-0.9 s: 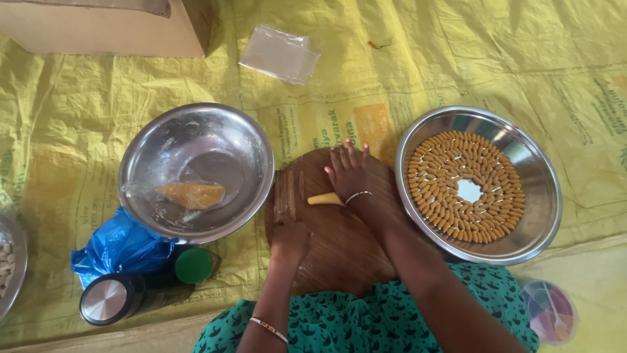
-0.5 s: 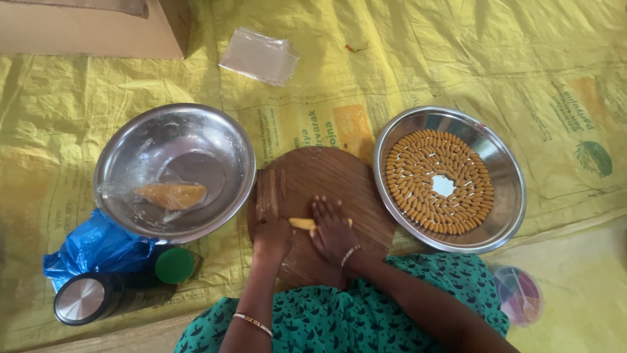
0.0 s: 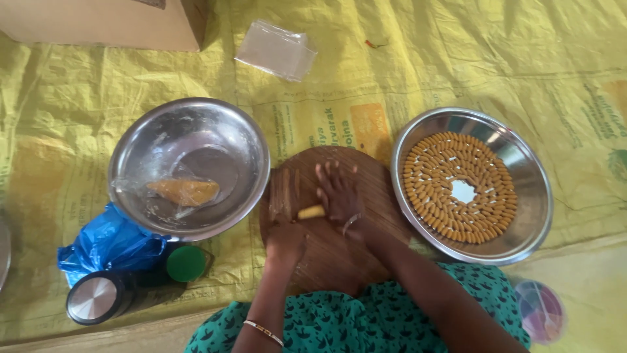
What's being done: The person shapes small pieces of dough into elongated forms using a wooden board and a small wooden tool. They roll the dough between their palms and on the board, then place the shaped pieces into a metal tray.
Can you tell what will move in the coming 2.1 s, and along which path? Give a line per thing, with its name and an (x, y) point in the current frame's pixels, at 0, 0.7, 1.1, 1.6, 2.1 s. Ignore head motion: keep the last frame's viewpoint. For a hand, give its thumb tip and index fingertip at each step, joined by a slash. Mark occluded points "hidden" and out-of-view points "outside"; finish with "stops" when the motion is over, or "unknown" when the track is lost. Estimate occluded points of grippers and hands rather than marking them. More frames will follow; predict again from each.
small yellow dough roll: (317, 212) (322, 221) (332, 197) (339, 176) (343, 178)
right hand: (316, 189)/(319, 163) (322, 231)/(324, 205) (353, 211)/(346, 196) (348, 161)/(355, 141) (345, 190)/(358, 164)

